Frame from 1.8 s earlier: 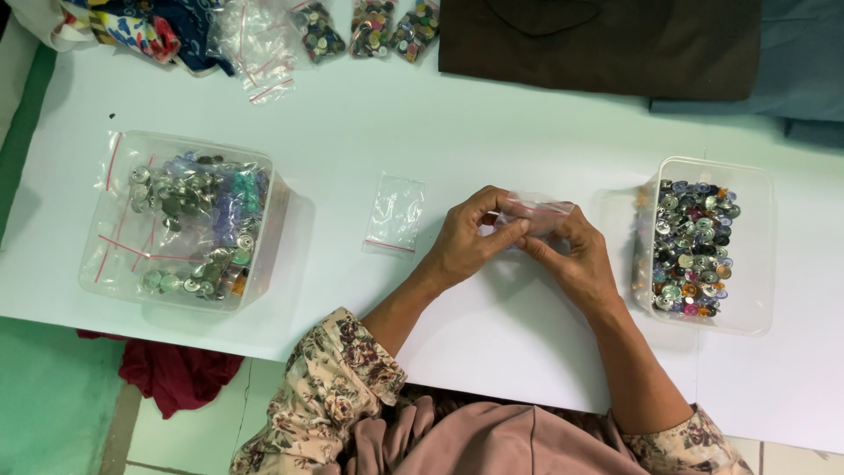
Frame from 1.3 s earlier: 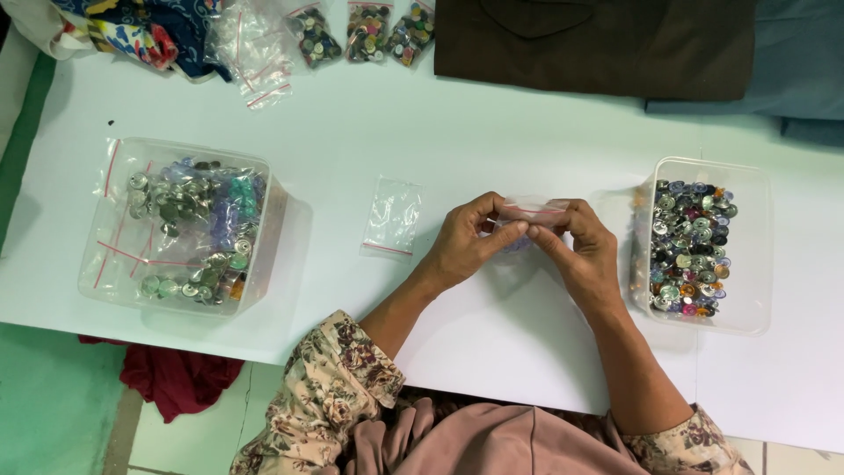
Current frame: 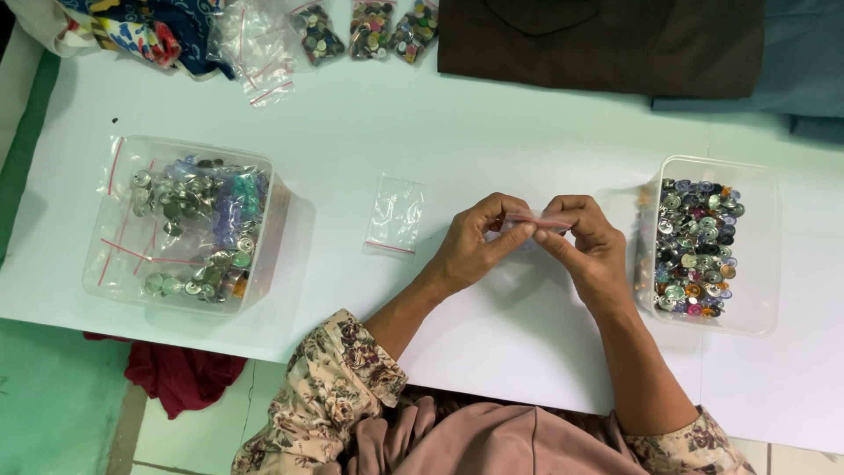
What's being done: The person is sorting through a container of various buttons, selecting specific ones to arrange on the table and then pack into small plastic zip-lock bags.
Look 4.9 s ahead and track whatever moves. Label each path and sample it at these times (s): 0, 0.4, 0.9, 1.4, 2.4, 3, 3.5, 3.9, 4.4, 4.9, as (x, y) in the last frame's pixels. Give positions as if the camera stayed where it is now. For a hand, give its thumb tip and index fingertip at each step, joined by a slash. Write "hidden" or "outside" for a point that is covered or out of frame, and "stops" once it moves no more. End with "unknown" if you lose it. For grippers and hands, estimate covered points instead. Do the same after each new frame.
small zip-lock bag of purple buttons: (533, 226) (534, 231) (537, 230) (525, 225) (531, 234) (537, 237) (513, 232) (495, 225) (326, 259) (212, 233)
left hand: (532, 228)/(532, 221) (537, 234)/(537, 225) (532, 232)/(534, 223) (522, 219)/(522, 213) (529, 233)/(528, 228) (533, 233)/(532, 228) (499, 206)/(499, 206) (472, 207)/(469, 207) (246, 281)/(237, 282) (136, 241)/(98, 229)
right hand: (534, 234)/(535, 222) (519, 242)/(522, 228) (501, 248)/(503, 236) (540, 227)/(537, 222) (543, 229)/(545, 223) (524, 246)/(531, 230) (490, 258)/(490, 252) (498, 252)/(497, 232) (364, 272)/(353, 232) (225, 242)/(202, 219)

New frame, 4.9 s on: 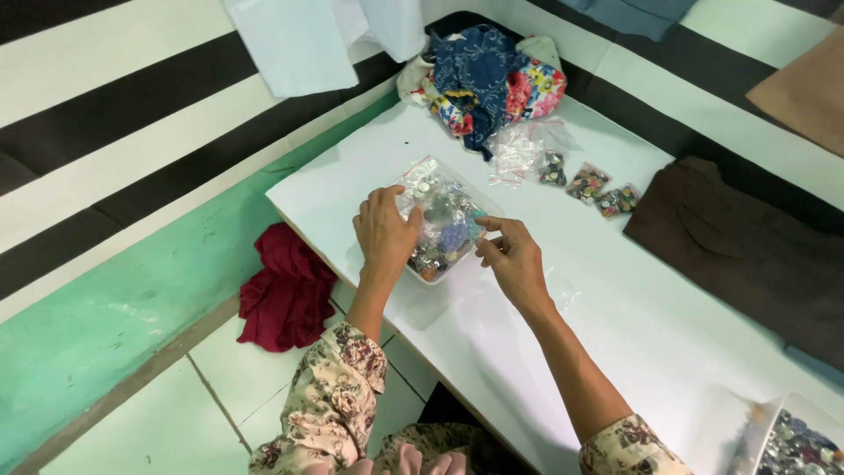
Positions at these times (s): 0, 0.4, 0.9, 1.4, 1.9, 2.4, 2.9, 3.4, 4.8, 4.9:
small zip-lock bag of purple buttons: (448, 235) (450, 242) (452, 253) stops
left hand: (417, 211)/(403, 192) (512, 238)/(512, 213) outside outside (767, 469)/(769, 457) (765, 473)/(751, 468) outside outside outside outside
right hand: (482, 243)/(479, 223) (635, 353)/(632, 336) outside outside outside outside outside outside outside outside

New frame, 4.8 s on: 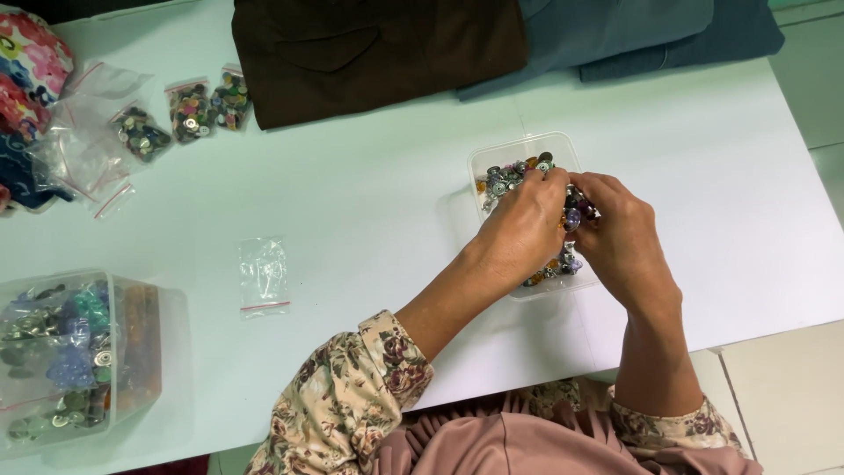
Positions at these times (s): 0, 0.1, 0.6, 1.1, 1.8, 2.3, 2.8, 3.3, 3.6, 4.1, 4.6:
left hand: (546, 226)/(555, 186) (548, 225)/(556, 187) (555, 217)/(569, 193) (517, 229)/(525, 205) (523, 250)/(551, 201) (522, 244)/(552, 192) (534, 232)/(560, 196) (525, 241)/(562, 195) (523, 235)/(566, 201) (510, 230)/(527, 222) (493, 215)/(504, 214)
right hand: (568, 219)/(569, 180) (572, 216)/(568, 181) (577, 220)/(572, 195) (558, 255)/(540, 202) (559, 252)/(556, 219) (572, 251)/(566, 223) (577, 248)/(569, 220) (587, 245)/(577, 220) (583, 246)/(575, 225) (560, 235)/(558, 225) (561, 242)/(558, 236)

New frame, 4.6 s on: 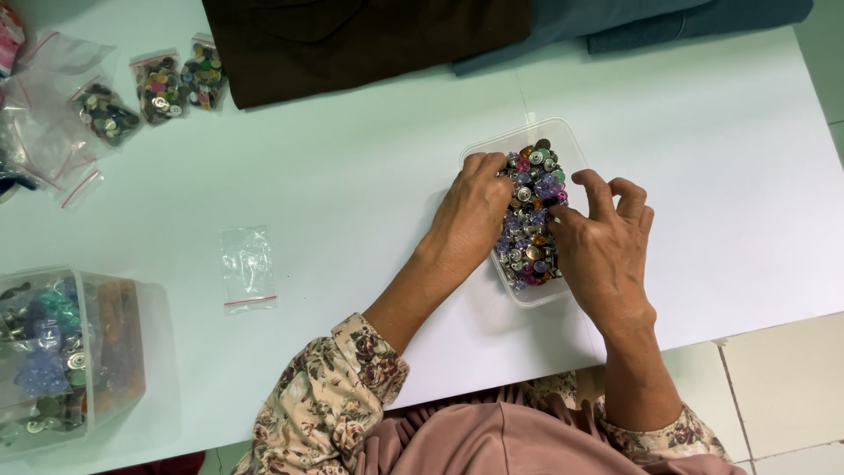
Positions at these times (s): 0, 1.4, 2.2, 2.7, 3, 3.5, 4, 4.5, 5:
dark metallic shank button: hidden (407, 231) (360, 223) stops
dark metallic shank button: hidden (423, 230) (382, 239) stops
dark metallic shank button: hidden hidden hidden hidden hidden hidden (391, 265) (375, 274) (374, 276)
dark metallic shank button: hidden hidden hidden hidden hidden hidden (426, 272) (389, 280) (389, 279)
left hand: (490, 198)/(501, 197) (402, 238)/(395, 235) (463, 222)/(465, 212) (507, 195)/(513, 186) (505, 192)/(511, 180) (512, 202)/(507, 194) (384, 273)/(378, 269) (367, 274)/(364, 268) (457, 234)/(460, 226)
right hand: (562, 228)/(558, 221) (427, 229)/(427, 225) (530, 218)/(529, 213) (567, 222)/(568, 212) (568, 226)/(567, 216) (568, 214)/(573, 209) (438, 272)/(434, 271) (405, 274)/(398, 267) (505, 244)/(496, 238)

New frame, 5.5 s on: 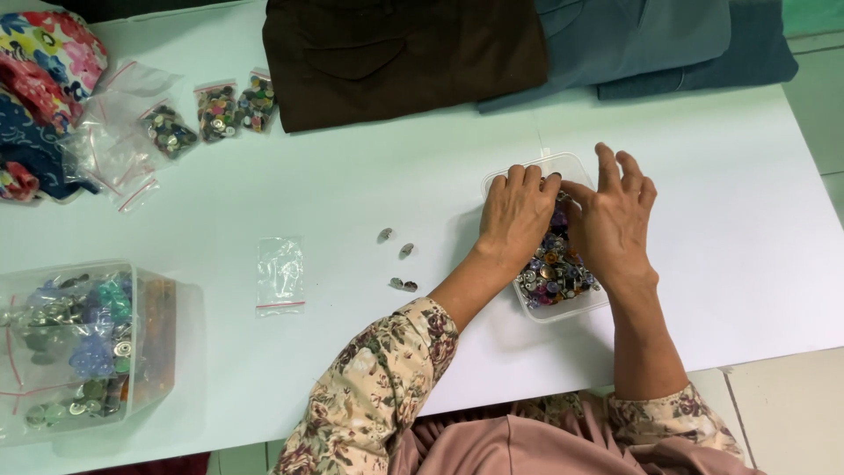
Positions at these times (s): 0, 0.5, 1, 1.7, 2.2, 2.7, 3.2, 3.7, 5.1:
dark metallic shank button: hidden hidden hidden hidden hidden (452, 271) (395, 323) hidden (388, 320)
dark metallic shank button: hidden hidden hidden (594, 212) (597, 220) (519, 269) (417, 316) hidden (411, 311)
left hand: (541, 194)/(545, 187) (525, 213)/(529, 206) (522, 203)/(526, 197) (557, 215)/(552, 204) (563, 220)/(555, 215) (440, 280)/(449, 267) (386, 325)/(394, 315) (431, 295)/(439, 278) (550, 223)/(561, 230)
right hand: (573, 206)/(566, 192) (584, 227)/(576, 218) (564, 202)/(560, 200) (611, 213)/(606, 211) (612, 220)/(611, 224) (526, 272)/(524, 270) (427, 316)/(425, 316) (469, 315)/(464, 306) (599, 237)/(603, 236)

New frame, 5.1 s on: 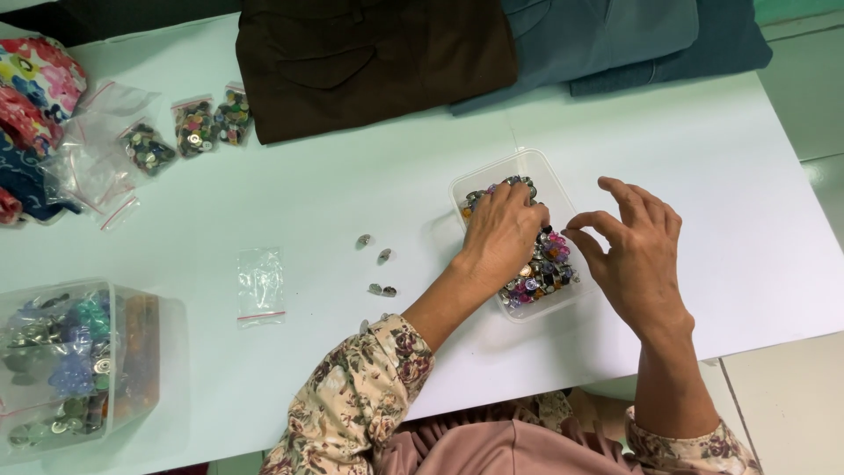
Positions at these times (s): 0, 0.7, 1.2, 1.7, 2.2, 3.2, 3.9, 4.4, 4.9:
dark metallic shank button: (364, 240) (364, 240) (364, 240) (364, 240) (364, 240) (364, 240) (366, 236) (372, 256) (378, 256)
dark metallic shank button: hidden hidden hidden hidden (511, 256) (395, 334) (386, 328) stops
dark metallic shank button: (563, 234) (567, 237) (559, 240) (553, 244) (549, 252) (405, 338) (399, 334) stops
left hand: (526, 221)/(537, 227) (542, 221)/(535, 228) (515, 208)/(519, 211) (511, 221)/(516, 222) (504, 268)/(497, 260) (368, 349)/(369, 334) (355, 251)/(366, 228) (355, 253)/(377, 244) (366, 252)/(387, 241)
right hand: (573, 232)/(577, 230) (571, 234)/(576, 236) (563, 239)/(565, 238) (559, 244)/(562, 243) (549, 259)/(552, 254) (397, 339)/(394, 328) (411, 257)/(394, 241) (410, 263)/(392, 251) (414, 267)/(398, 253)

